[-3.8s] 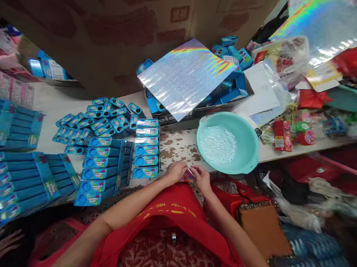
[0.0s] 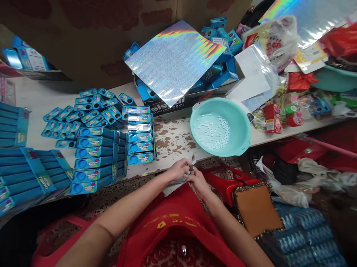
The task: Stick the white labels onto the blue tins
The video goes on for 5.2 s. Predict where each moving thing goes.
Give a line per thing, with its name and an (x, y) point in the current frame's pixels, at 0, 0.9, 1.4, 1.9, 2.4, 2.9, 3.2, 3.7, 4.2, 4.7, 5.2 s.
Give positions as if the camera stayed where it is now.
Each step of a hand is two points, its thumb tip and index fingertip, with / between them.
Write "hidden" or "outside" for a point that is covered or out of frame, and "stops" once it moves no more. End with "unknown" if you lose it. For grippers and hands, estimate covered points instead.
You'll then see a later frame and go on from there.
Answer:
holographic label sheet: (180, 182) (199, 177) (173, 187) (167, 167) (165, 165) (164, 164) (165, 166) (165, 166) (160, 169) stops
small label strip: hidden hidden hidden hidden hidden hidden hidden (187, 159) (148, 156) (137, 168) (140, 160)
left hand: (187, 167)/(191, 165) (186, 162)/(182, 164) (156, 172)/(154, 178) (144, 167)/(145, 166) (178, 159)/(178, 155) (180, 152)/(178, 155) (179, 152)/(178, 156) (185, 153)/(188, 148) (126, 159)/(137, 154) (123, 167)/(125, 179) (128, 159)/(130, 168)
right hand: (186, 173)/(183, 166) (211, 164)/(212, 166) (193, 161)/(194, 155) (183, 154)/(186, 156) (183, 155)/(184, 160) (186, 158)/(183, 150) (186, 163)/(182, 156) (193, 160)/(194, 159) (158, 152)/(162, 154) (140, 165)/(143, 166) (141, 156)/(146, 156)

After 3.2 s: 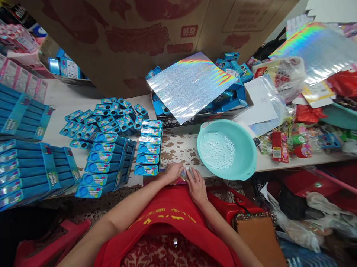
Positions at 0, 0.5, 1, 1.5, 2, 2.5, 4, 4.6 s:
small label strip: hidden (192, 177) (157, 169) (145, 178) (147, 170) (150, 171) stops
small label strip: hidden hidden hidden hidden hidden hidden (181, 175) (150, 159)
left hand: (184, 167)/(182, 171) (191, 171)/(194, 166) (138, 170)/(146, 165) (132, 176)/(132, 188) (136, 168)/(135, 177) (139, 186)/(143, 180) (172, 177)/(173, 182) (136, 159)/(137, 157)
right hand: (189, 179)/(186, 171) (199, 179)/(200, 179) (168, 168)/(170, 170) (148, 177)/(150, 178) (149, 168)/(153, 168) (173, 167)/(177, 161) (181, 173)/(183, 173) (149, 157)/(151, 161)

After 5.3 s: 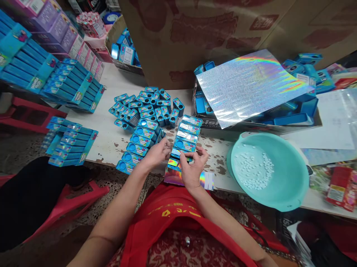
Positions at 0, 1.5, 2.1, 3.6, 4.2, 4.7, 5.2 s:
holographic label sheet: (187, 179) (193, 176) (193, 176) (191, 182) stops
small label strip: hidden hidden hidden (215, 175) (181, 141) (183, 145) hidden
left hand: (171, 151)/(171, 150) (200, 169)/(200, 172) (203, 171)/(202, 174) (209, 170)/(209, 177) (175, 137)/(172, 144) (170, 141)/(171, 142) (178, 143)/(179, 137)
right hand: (184, 153)/(187, 156) (204, 188)/(203, 182) (202, 188)/(201, 178) (222, 177)/(223, 181) (185, 145)/(185, 148) (191, 141)/(203, 135) (189, 143)/(190, 136)

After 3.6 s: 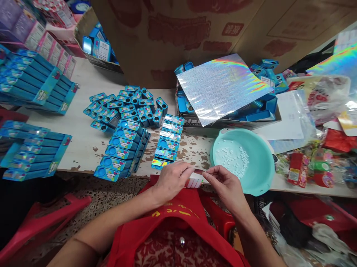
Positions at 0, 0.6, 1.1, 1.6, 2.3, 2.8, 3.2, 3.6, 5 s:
holographic label sheet: (180, 180) (180, 180) (180, 180) (180, 180) (180, 180) (180, 180) (171, 182) (174, 179) (175, 180)
stack of blue tins: (168, 142) (168, 142) (168, 142) (169, 144) (26, 193) (67, 154) (70, 153) stops
small label strip: (198, 171) (164, 141) (167, 145) hidden hidden hidden hidden hidden hidden
left hand: (191, 167)/(192, 174) (158, 137)/(156, 145) (154, 141)/(156, 142) (161, 143)/(163, 137) (27, 195)/(56, 173) (60, 151)/(74, 152) (62, 181)/(63, 178) (185, 180)/(188, 177) (160, 166)/(161, 166)
right hand: (203, 173)/(205, 175) (169, 144)/(169, 147) (174, 140)/(186, 133) (173, 142)/(174, 135) (37, 217)/(77, 149) (180, 172)/(180, 166) (189, 179)/(188, 179) (191, 177)/(191, 181) (171, 165)/(172, 166)

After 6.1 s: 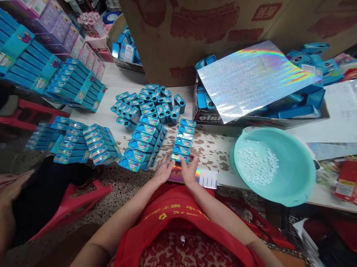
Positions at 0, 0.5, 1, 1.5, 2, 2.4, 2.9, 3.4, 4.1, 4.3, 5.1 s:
small label strip: hidden hidden hidden (195, 166) (179, 149) (180, 150) (183, 150) stops
left hand: (173, 162)/(173, 158) (191, 172)/(195, 171) (194, 168)/(195, 169) (191, 166)/(192, 171) (172, 147)/(173, 145) (170, 148)/(171, 145) (170, 151)/(167, 145) (185, 175)/(189, 171) (189, 170)/(188, 173) (189, 169)/(188, 172) (194, 170)/(194, 173)
right hand: (183, 157)/(189, 154) (204, 174)/(203, 168) (199, 181)/(197, 179) (200, 165)/(201, 167) (183, 148)/(184, 151) (184, 150)/(192, 149) (184, 148)/(190, 148) (205, 168)/(203, 165) (196, 178)/(193, 171) (194, 181)/(191, 177) (198, 182)/(195, 174)

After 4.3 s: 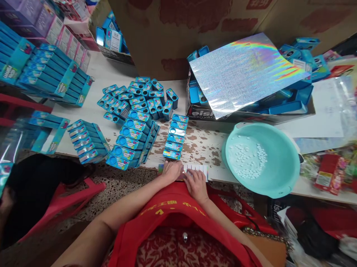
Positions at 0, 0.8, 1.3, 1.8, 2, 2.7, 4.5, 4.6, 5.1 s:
small label strip: hidden hidden hidden (185, 155) (197, 152) (185, 149) (177, 140) stops
left hand: (182, 165)/(181, 169) (186, 166)/(186, 169) (191, 165)/(193, 165) (182, 158)/(182, 154) (180, 157)/(176, 149) (180, 146)/(180, 148) (168, 145)/(167, 141) (164, 152)/(163, 150) (182, 167)/(182, 170)
right hand: (187, 177)/(184, 173) (190, 178)/(188, 170) (198, 169)/(198, 171) (192, 154)/(195, 155) (199, 151)/(202, 152) (191, 147)/(192, 149) (189, 148)/(188, 145) (187, 160)/(188, 157) (191, 173)/(185, 168)

